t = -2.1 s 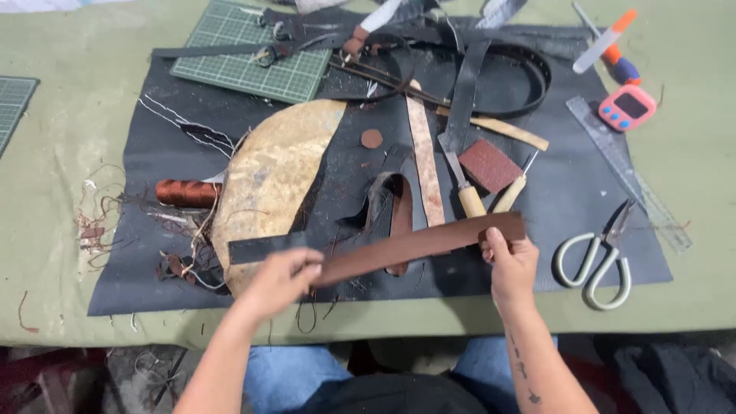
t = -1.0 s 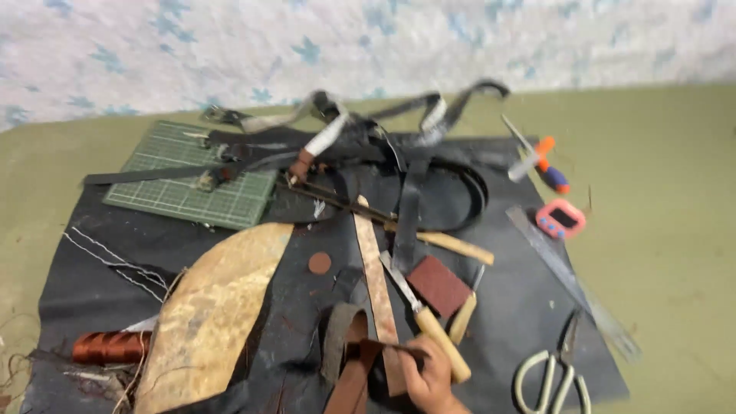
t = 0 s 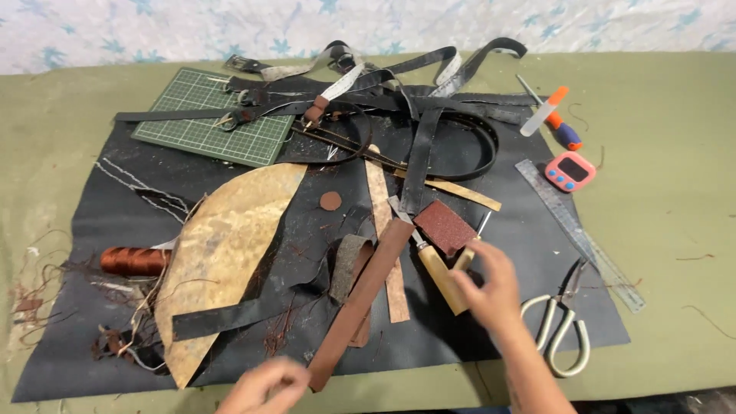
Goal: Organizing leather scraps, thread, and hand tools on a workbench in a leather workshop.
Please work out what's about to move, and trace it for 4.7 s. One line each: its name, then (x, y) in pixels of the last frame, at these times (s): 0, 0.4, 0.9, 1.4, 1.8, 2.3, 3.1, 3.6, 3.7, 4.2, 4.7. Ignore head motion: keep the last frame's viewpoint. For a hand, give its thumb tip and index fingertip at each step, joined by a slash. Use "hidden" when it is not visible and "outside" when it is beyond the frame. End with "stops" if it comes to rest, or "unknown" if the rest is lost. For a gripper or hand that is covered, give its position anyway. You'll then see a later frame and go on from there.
brown leather strip: (362, 301) (368, 272) (368, 278) (361, 287) (376, 282) (376, 295) (329, 328) stops
brown leather strip with rounded end: (348, 265) (348, 265) (348, 265) (348, 265) (342, 248) (204, 194) (209, 215) (224, 226) (225, 214) (296, 269) (327, 317)
black leather strip with pale backing: (259, 310) (259, 310) (259, 310) (259, 310) (259, 310) (242, 274) (252, 303) (272, 312) (273, 311) (308, 332) (319, 306)
wooden-handled skiving knife: (428, 255) (428, 251) (427, 253) (395, 253) stops
left hand: (315, 365)/(320, 365) (356, 323)/(345, 298) (350, 333)/(339, 310) (330, 324)/(321, 301) (307, 253)/(304, 238) (230, 251)/(188, 222) (232, 267)/(224, 245) (220, 236)/(221, 223) (217, 228)/(220, 220) (303, 279)/(314, 266) (348, 325)/(354, 298)
right hand: (448, 273)/(464, 245) (419, 280)/(428, 257) (431, 272)/(437, 264) (338, 372)/(339, 315) (401, 311)/(397, 316) (416, 316)/(412, 319) (270, 318)/(275, 313) (295, 324)/(274, 274) (297, 324)/(282, 295) (320, 293)/(311, 282) (323, 298)/(317, 266)

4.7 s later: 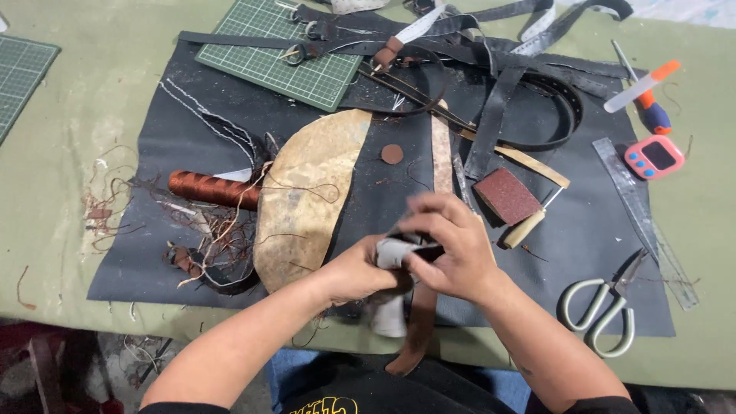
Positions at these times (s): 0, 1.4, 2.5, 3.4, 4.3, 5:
brown leather strip with rounded end: (397, 270) (502, 57) stops
black leather strip with pale backing: (392, 259) (495, 132) stops
tan half-round slab: (308, 195) (321, 195) (418, 61) (428, 77) stops
spool of copper-brown thread: (214, 190) (214, 190) (230, 196) (328, 83) (352, 66) (352, 66)
white-stitched black strap with buckle: (224, 129) (224, 129) (224, 129) (224, 129) (223, 163) (187, 145)
left hand: (410, 281)/(416, 256) (306, 181)/(313, 184) (230, 214)/(228, 185) (300, 47)/(303, 65) (171, 202)/(174, 197) (125, 116)/(134, 92)
right hand: (403, 252)/(400, 220) (354, 186)/(387, 106) (409, 111)/(424, 74) (397, 218)/(396, 190) (278, 275)/(268, 228) (271, 290)/(257, 255)

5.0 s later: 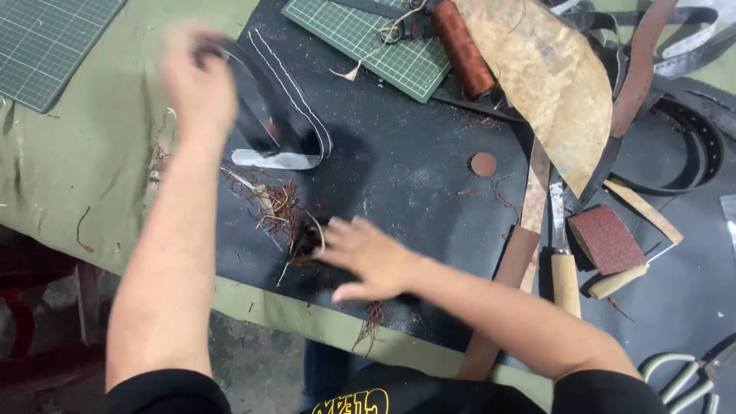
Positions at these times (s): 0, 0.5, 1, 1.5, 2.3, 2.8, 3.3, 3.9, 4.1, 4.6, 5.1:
white-stitched black strap with buckle: (270, 115) (321, 156) (363, 31) (381, 73) stops
small round brown leather disc: (483, 164) (483, 164) (483, 164) (483, 164) (483, 164) (483, 164) (483, 164) (483, 164) (483, 164) (481, 202) (378, 217)
left hand: (214, 72)/(229, 47) (308, 145)/(308, 143) (343, 19)/outside (397, 149)/(397, 127) (495, 207)/(495, 165) (459, 236)/(444, 207) (397, 223)/(388, 226) (434, 245)/(427, 230) (425, 238)/(421, 237) (245, 210)/(245, 214) (171, 223)/(174, 230)
right hand: (336, 293)/(320, 246) (349, 306)/(344, 247) (401, 274)/(424, 221) (411, 177)/(444, 136) (439, 333)/(434, 287) (445, 346)/(447, 310) (446, 342)/(449, 310) (447, 340)/(450, 312) (444, 338)/(449, 310) (443, 338)/(448, 311) (448, 342)/(452, 313)

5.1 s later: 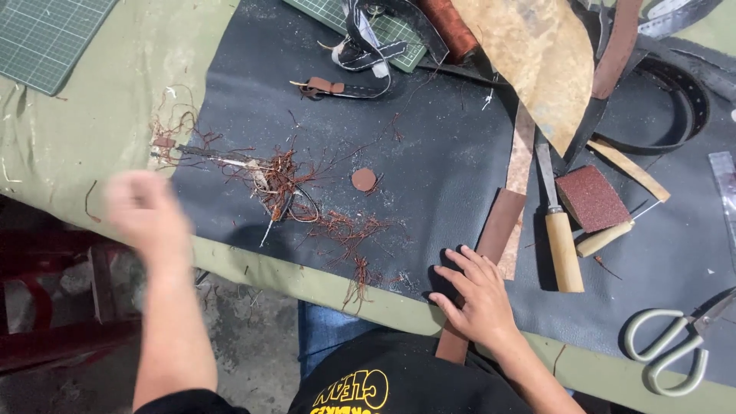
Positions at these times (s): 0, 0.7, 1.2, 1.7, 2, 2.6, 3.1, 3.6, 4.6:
small round brown leather disc: (363, 179) (363, 179) (363, 179) (363, 179) (379, 163) (256, 168) stops
tangle of thread scraps and trimmings: (279, 184) (282, 183) (277, 184) (329, 222) (360, 192) (370, 186) (233, 148) (143, 146) (143, 166)
left hand: (164, 179)/(167, 185) (280, 199)/(272, 165) (265, 135)/(240, 120) (309, 186)/(266, 165) (401, 218)/(352, 160) (383, 164)/(376, 165) (231, 121)/(233, 123) (128, 112)/(128, 116) (352, 195)/(342, 171)
right hand: (432, 296)/(436, 268) (433, 295)/(437, 268) (434, 294)/(437, 269) (441, 271)/(452, 232) (408, 178)/(414, 141) (415, 129)/(424, 131) (435, 118)/(439, 115) (321, 229)/(335, 171) (503, 270)/(517, 254)

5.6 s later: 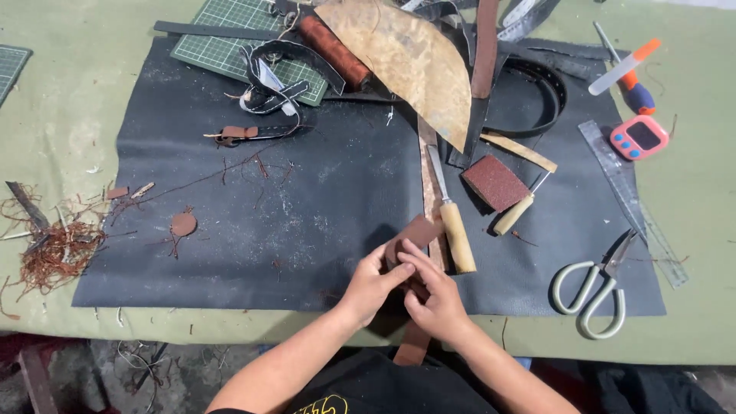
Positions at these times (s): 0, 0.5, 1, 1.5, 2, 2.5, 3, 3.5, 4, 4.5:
brown leather strip: (409, 259) (367, 271) (349, 267) (407, 265) (397, 232) (408, 228) (369, 241) (366, 259) (330, 238) (330, 238)
left hand: (409, 267)/(402, 244) (356, 219)/(365, 222) (362, 230)/(369, 232) (354, 283)/(359, 296) (325, 242)/(328, 220) (407, 245)/(411, 236) (405, 246)/(399, 250) (399, 245)/(396, 237) (282, 151)/(276, 141) (174, 132)/(181, 133)
right hand: (408, 291)/(397, 255) (389, 323)/(381, 309) (427, 281)/(429, 254) (479, 231)/(474, 225) (467, 240)/(459, 231) (511, 250)/(514, 240) (522, 252)/(541, 238) (507, 223)/(516, 197) (505, 233)/(511, 209) (502, 231)/(507, 209)

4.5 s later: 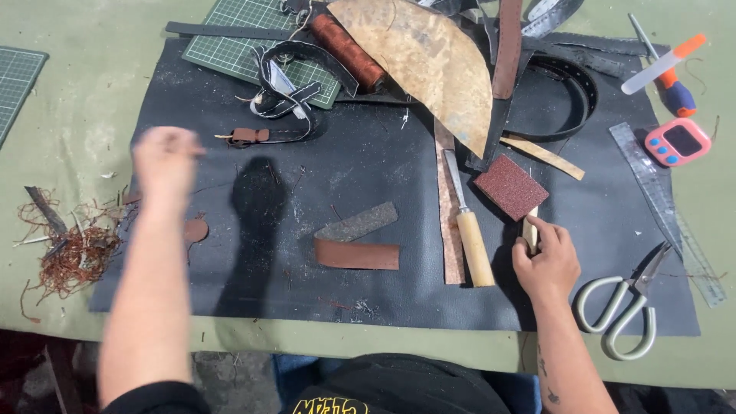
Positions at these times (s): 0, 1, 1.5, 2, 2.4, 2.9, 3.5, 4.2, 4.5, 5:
spool of copper-brown thread: (347, 51) (347, 51) (340, 60) (380, 52) (341, 103) (387, 226) (436, 272) (647, 309) (550, 296) (523, 306)
left hand: (186, 139)/(193, 140) (346, 80)/(362, 64) (346, 76)/(361, 56) (391, 95)/(369, 45) (358, 73)/(353, 76) (389, 197)/(389, 203) (328, 178)/(336, 187) (311, 177)/(321, 183) (338, 189)/(357, 186) (455, 309)/(454, 318)
right hand: (524, 242)/(529, 219) (521, 240)/(526, 223) (521, 239)/(525, 224) (521, 237)/(528, 222) (522, 234)/(532, 220) (391, 262)/(418, 202) (448, 291)/(437, 245) (653, 320)/(615, 283) (554, 301)/(522, 279) (532, 315)/(491, 283)

